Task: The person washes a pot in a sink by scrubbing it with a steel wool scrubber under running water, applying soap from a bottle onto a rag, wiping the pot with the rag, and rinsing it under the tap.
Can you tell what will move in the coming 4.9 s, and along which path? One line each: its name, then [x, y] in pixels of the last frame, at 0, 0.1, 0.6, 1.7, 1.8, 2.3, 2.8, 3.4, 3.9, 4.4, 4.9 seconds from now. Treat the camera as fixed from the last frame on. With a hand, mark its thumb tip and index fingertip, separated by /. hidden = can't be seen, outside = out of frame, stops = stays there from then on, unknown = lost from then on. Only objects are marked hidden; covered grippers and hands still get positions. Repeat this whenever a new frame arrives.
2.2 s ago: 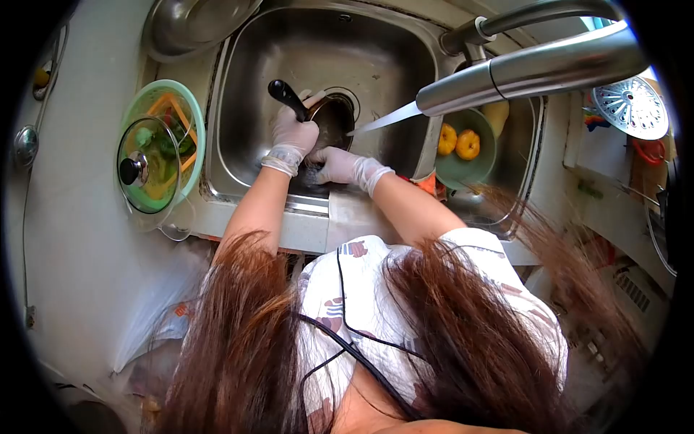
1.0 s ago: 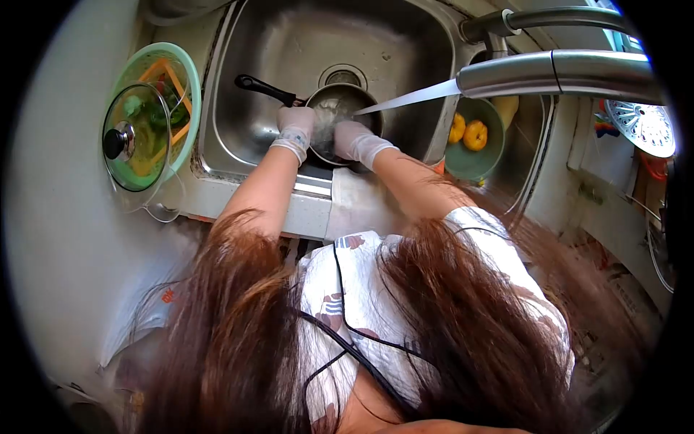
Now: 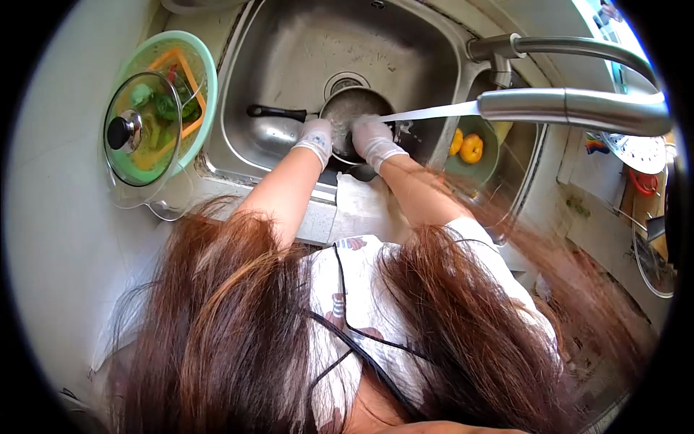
small steel saucepan with black handle: [357, 123] [356, 123] [362, 120] [364, 126] [365, 125] [369, 129] [365, 128] [368, 125] [368, 126] [309, 88] [315, 78]
steel wool scrubber: [343, 139] hidden hidden [362, 142] [364, 120] [365, 135] [355, 111] [341, 113] [405, 155] [391, 148] [391, 148]
left hand: [325, 142]/[321, 139] [338, 151]/[332, 153] [324, 122]/[319, 121] [326, 122]/[321, 119] [327, 122]/[322, 118] [330, 125]/[324, 120] [329, 125]/[324, 121] [330, 129]/[324, 121] [339, 147]/[335, 151] [283, 137]/[256, 101] [283, 138]/[259, 84]
right hand: [361, 128]/[361, 128] [357, 132]/[355, 130] [340, 122]/[342, 117] [364, 134]/[363, 135] [367, 124]/[367, 124] [366, 134]/[369, 136] [365, 116]/[368, 116] [351, 122]/[351, 118] [398, 129]/[398, 112] [371, 92]/[367, 91] [354, 85]/[345, 91]

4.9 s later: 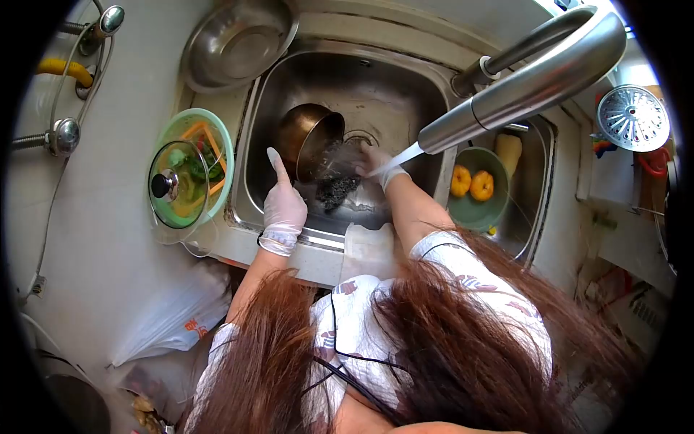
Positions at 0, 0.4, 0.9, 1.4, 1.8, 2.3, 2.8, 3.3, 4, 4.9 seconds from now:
small steel saucepan with black handle: [311, 142] [318, 137] [339, 146] [362, 145] [336, 157] [363, 174] [361, 156] [378, 178] [372, 178] [372, 176]
steel wool scrubber: [338, 187] [338, 187] [380, 215] [465, 308] [447, 187] [458, 171] [515, 280] [378, 226] [366, 183] [369, 229]
left hand: [291, 194]/[266, 151] [289, 192]/[266, 146] [301, 189]/[278, 144] [337, 186]/[317, 141] [314, 198]/[292, 151] [340, 216]/[336, 203] [360, 194]/[353, 203] [372, 223]/[361, 226] stops
right hand: [361, 141]/[356, 147] [347, 157]/[353, 150] [362, 191]/[363, 178] [370, 186]/[377, 161] [367, 141]/[367, 130] [407, 125]/[399, 124] [412, 165]/[428, 142] [351, 177]/[353, 165] [369, 168]/[366, 163] [362, 194]/[365, 189]

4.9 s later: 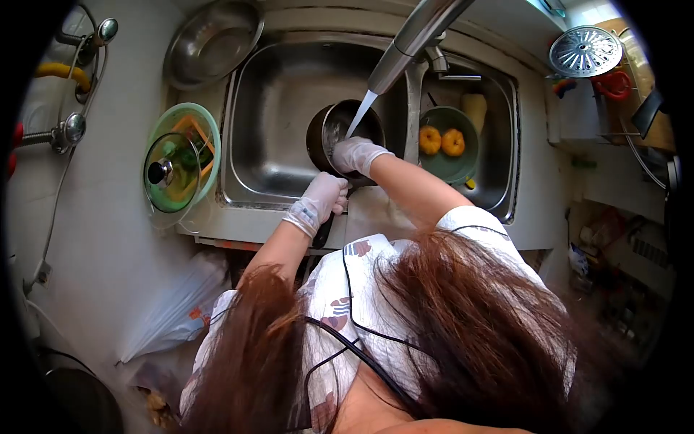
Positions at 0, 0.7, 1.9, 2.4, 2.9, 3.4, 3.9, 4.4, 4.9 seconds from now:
small steel saucepan with black handle: [345, 138] [329, 125] [325, 126] [402, 152] [421, 159] [423, 157] [425, 159] [419, 157] [416, 157]
steel wool scrubber: [340, 158] [319, 142] [429, 125] [436, 143] [408, 147] [416, 161] [428, 155] [396, 175] [414, 154]
left hand: [347, 180]/[337, 185] [332, 175]/[324, 180] [318, 164]/[320, 183] [387, 182]/[380, 210] [395, 143]/[391, 119] [389, 150]/[397, 124] [390, 155]/[396, 125] [391, 167]/[398, 123] [387, 165]/[390, 126]
right hand: [340, 159]/[342, 156] [305, 136]/[299, 141] [444, 117]/[436, 107] [436, 161]/[436, 131] [421, 161]/[415, 146] [420, 162]/[421, 162] [423, 169]/[424, 169] [406, 177]/[395, 163] [416, 163]/[417, 160]

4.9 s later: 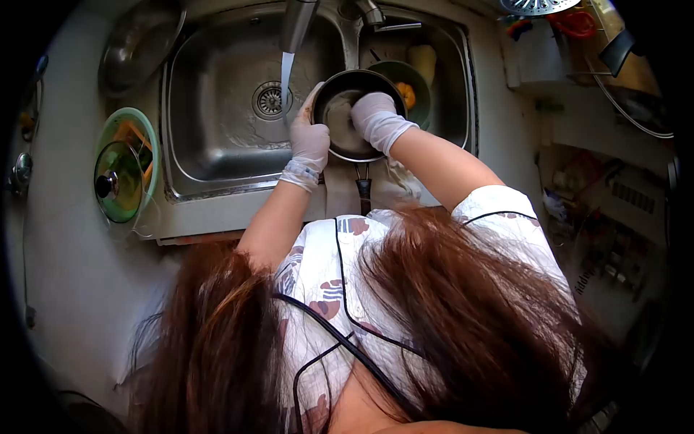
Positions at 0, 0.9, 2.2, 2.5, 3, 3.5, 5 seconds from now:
small steel saucepan with black handle: [358, 115] [354, 120] [253, 103] [246, 106] [249, 93] [236, 89] [223, 104]
steel wool scrubber: [359, 113] hidden [271, 100] [284, 88] [281, 104] [310, 93] [293, 112]
left hand: [328, 128]/[325, 87] [321, 138]/[326, 86] [227, 127]/[211, 99] [229, 132]/[211, 112] [231, 123]/[196, 93] [222, 125]/[182, 97] [218, 138]/[183, 125]
right hand: [362, 122]/[363, 118] [357, 124]/[356, 121] [272, 115]/[269, 99] [280, 98]/[281, 85] [278, 88]/[279, 85] [308, 77]/[305, 72] [288, 113]/[298, 95]

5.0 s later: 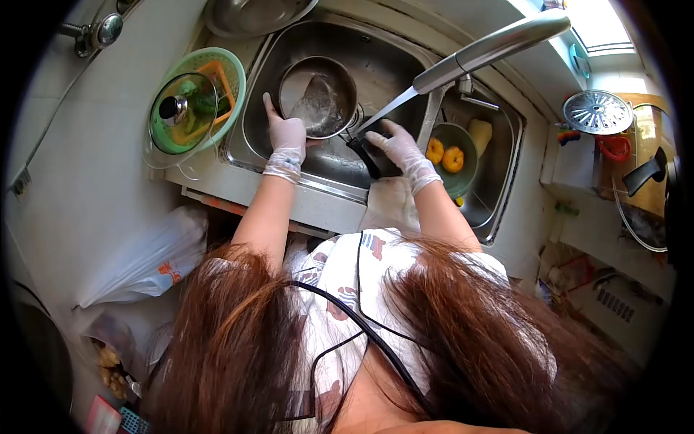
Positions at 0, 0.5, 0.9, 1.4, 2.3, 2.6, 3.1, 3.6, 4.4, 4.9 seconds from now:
small steel saucepan with black handle: [318, 98] [349, 124] [347, 124] [379, 110] [325, 101] [319, 107] [319, 113] [351, 117] [367, 115] [345, 83]
steel wool scrubber: [371, 135] hidden hidden hidden [355, 114] [357, 120] [352, 119] [425, 112] [351, 125] [364, 137]
left hand: [301, 125]/[271, 96] [328, 126]/[326, 125] [326, 133]/[328, 131] [338, 106]/[356, 100] [314, 123]/[319, 100] [301, 144]/[306, 112] [298, 158]/[312, 125] [342, 153]/[355, 126] [354, 146]/[374, 122] [350, 113]/[358, 103]
right hand: [368, 134]/[379, 122] [380, 160]/[383, 162] [382, 164]/[379, 159] [429, 167]/[420, 140] [357, 134]/[358, 122] [357, 132]/[360, 125] [355, 127]/[353, 117] [442, 104]/[437, 89] [354, 121]/[359, 105] [379, 109]/[369, 107]

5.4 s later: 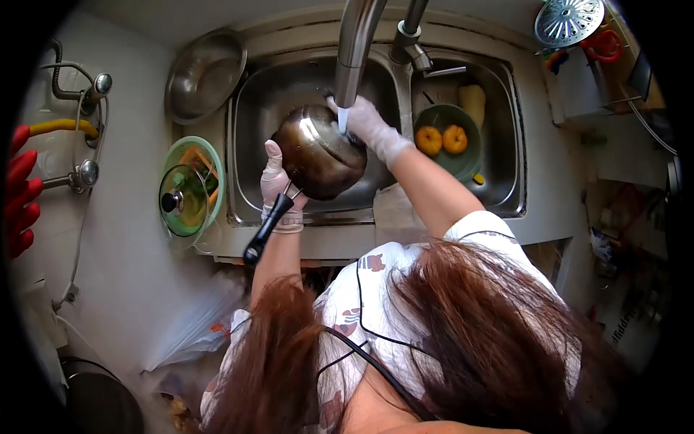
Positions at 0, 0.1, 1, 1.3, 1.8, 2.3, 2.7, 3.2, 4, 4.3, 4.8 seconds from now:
small steel saucepan with black handle: [319, 152] [316, 156] [311, 144] [319, 137] [336, 154] [320, 112] [307, 124] [350, 137] [331, 131] [324, 136] [320, 145]
steel wool scrubber: [338, 114] [338, 123] [355, 154] [309, 117] [297, 110] [350, 163] [360, 183] hidden hidden hidden hidden
left hand: [266, 144]/[302, 132] [263, 144]/[297, 131] [266, 127]/[288, 119] [287, 113]/[302, 107] [303, 126]/[318, 124] [319, 111]/[324, 111] [341, 165]/[328, 164] [298, 169]/[291, 160] [334, 179]/[335, 188] [325, 190]/[326, 194] [318, 204]/[319, 208]
right hand: [325, 109]/[326, 105] [330, 121]/[330, 117] [348, 125]/[344, 132] [315, 127]/[317, 109] [309, 114]/[308, 111] [352, 133]/[331, 143] [362, 154]/[365, 147] [378, 154]/[377, 137] [366, 140]/[366, 116] [330, 173]/[310, 169] [327, 157]/[320, 153]

